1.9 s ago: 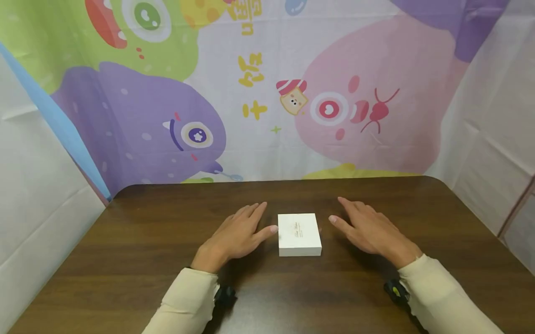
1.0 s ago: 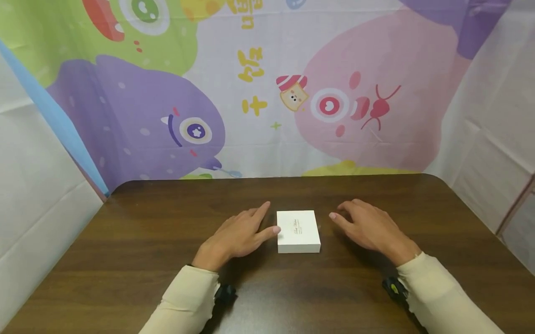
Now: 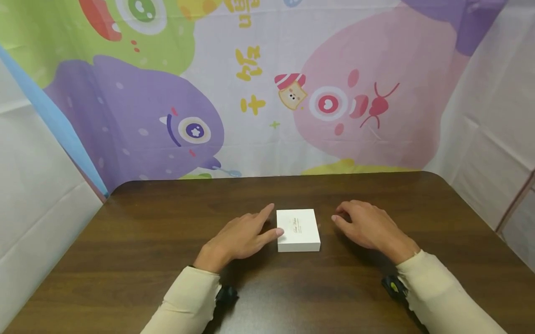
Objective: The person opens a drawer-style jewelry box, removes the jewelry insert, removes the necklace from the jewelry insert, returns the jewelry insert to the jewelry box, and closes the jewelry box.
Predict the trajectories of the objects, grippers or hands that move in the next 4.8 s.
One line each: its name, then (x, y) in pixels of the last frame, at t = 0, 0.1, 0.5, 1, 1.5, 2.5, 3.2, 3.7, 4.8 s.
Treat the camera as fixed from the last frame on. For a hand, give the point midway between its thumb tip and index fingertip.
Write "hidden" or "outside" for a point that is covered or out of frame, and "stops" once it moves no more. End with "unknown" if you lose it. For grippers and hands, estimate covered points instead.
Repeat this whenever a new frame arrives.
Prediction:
left hand: (274, 215) (275, 215) (278, 218) (280, 221) (283, 225) stops
right hand: (330, 214) (329, 214) (329, 214) (329, 215) (328, 215) (324, 220) (321, 223) (320, 222) (314, 222)

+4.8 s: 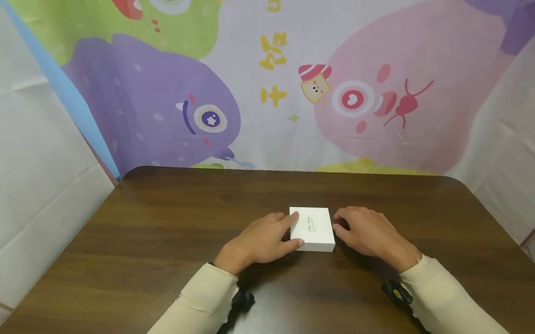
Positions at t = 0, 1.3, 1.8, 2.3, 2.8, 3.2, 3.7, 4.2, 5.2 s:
right hand: (328, 222) (328, 225) (329, 226) (330, 227) (331, 227) (335, 227) (337, 227) stops

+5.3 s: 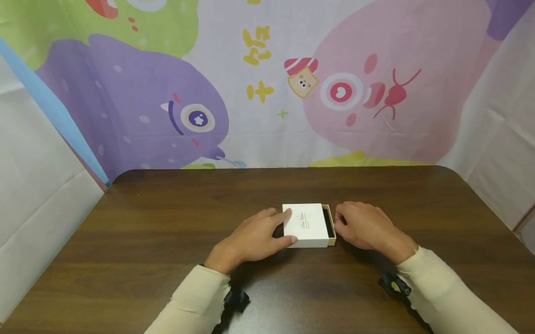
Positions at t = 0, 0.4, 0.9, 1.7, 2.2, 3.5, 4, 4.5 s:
right hand: (334, 222) (336, 219) (339, 219) (340, 219) stops

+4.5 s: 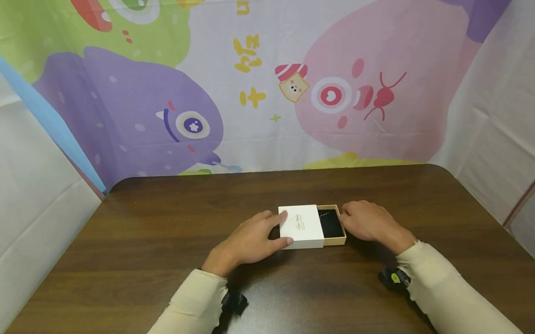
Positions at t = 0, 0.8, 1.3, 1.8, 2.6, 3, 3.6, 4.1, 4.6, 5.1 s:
right hand: (338, 216) (339, 215) (340, 216) (342, 215) (344, 215) (345, 216) stops

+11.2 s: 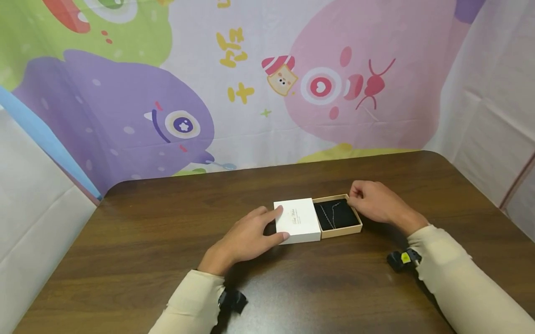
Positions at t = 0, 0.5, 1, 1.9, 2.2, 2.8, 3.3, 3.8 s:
right hand: (344, 198) (343, 200) (341, 202) (340, 203) (339, 204) (337, 208) stops

